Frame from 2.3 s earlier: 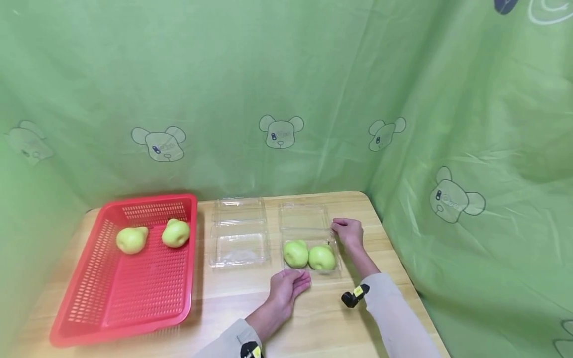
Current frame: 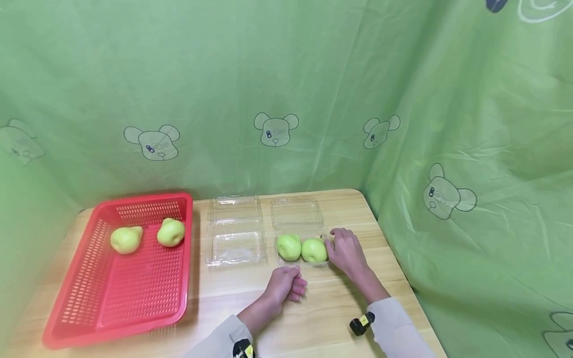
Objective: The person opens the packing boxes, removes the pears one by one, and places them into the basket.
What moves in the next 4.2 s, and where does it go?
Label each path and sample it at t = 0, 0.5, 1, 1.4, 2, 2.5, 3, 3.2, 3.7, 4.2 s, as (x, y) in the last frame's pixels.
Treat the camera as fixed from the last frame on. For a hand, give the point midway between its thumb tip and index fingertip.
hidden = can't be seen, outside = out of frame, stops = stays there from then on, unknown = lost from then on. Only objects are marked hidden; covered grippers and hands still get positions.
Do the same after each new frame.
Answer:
green pear: (288, 247) (288, 247) (288, 247) (293, 245) (294, 243) (294, 241) (294, 237) (293, 236) (283, 229) (273, 225)
left hand: (315, 270) (322, 266) (312, 251) (308, 240) (306, 240) (306, 241) (307, 238) (306, 236) (299, 228) (288, 224)

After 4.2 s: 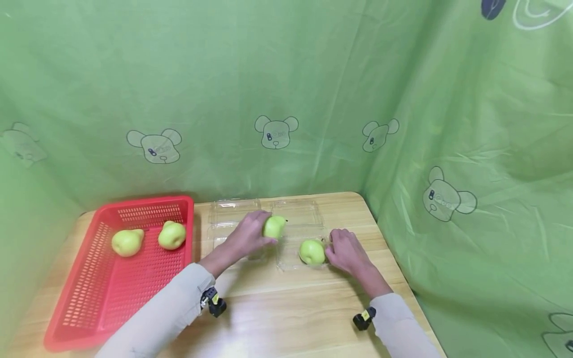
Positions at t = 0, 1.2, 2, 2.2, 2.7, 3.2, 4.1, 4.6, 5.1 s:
green pear: (274, 228) (249, 221) (233, 223) (225, 225) (201, 219) (177, 229) (150, 246) (143, 259) (134, 271)
left hand: (289, 227) (264, 221) (249, 222) (242, 223) (216, 218) (194, 226) (168, 245) (163, 256) (154, 270)

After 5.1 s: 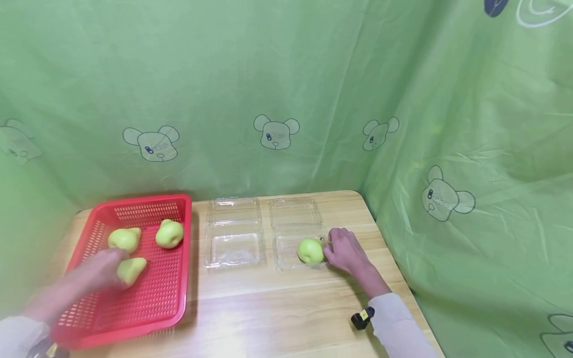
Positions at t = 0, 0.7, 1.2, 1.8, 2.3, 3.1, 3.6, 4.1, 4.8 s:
left hand: (151, 269) (145, 268) (152, 257) (153, 248) (170, 230) (208, 211) (238, 207) (264, 210) (298, 226)

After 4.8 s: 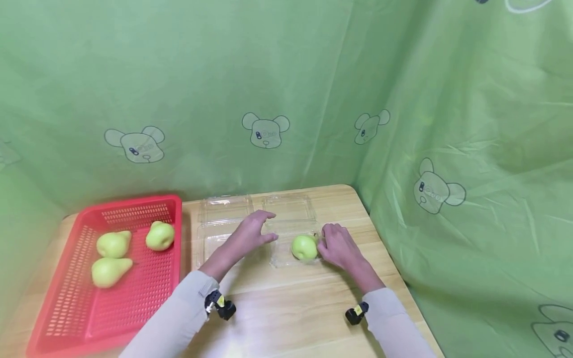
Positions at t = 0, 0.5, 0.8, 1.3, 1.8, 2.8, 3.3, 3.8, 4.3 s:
green pear: (304, 248) (304, 248) (304, 248) (305, 247) (306, 248) (286, 237) (274, 229) (260, 223) (237, 219)
left hand: (291, 224) (305, 231) (313, 236) (320, 240) (322, 241) (303, 231) (292, 224) (279, 219) (256, 214)

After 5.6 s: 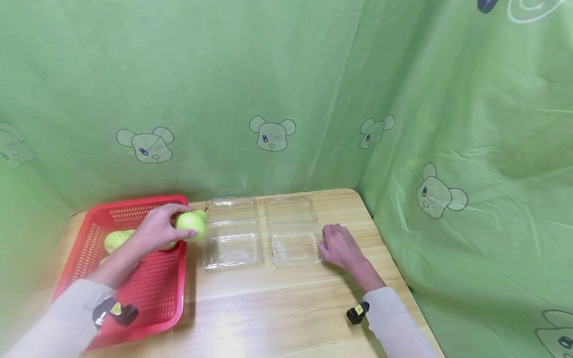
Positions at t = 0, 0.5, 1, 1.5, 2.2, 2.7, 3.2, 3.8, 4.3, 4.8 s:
green pear: (191, 226) (175, 233) (165, 237) (160, 245) (161, 260) stops
left hand: (209, 220) (196, 227) (186, 232) (181, 242) (182, 261) (183, 262) (185, 261) (186, 261) (185, 256) (185, 249)
right hand: (338, 239) (338, 239) (338, 239) (338, 239) (338, 239) (338, 238) (337, 237) (337, 234) (336, 232) (343, 225)

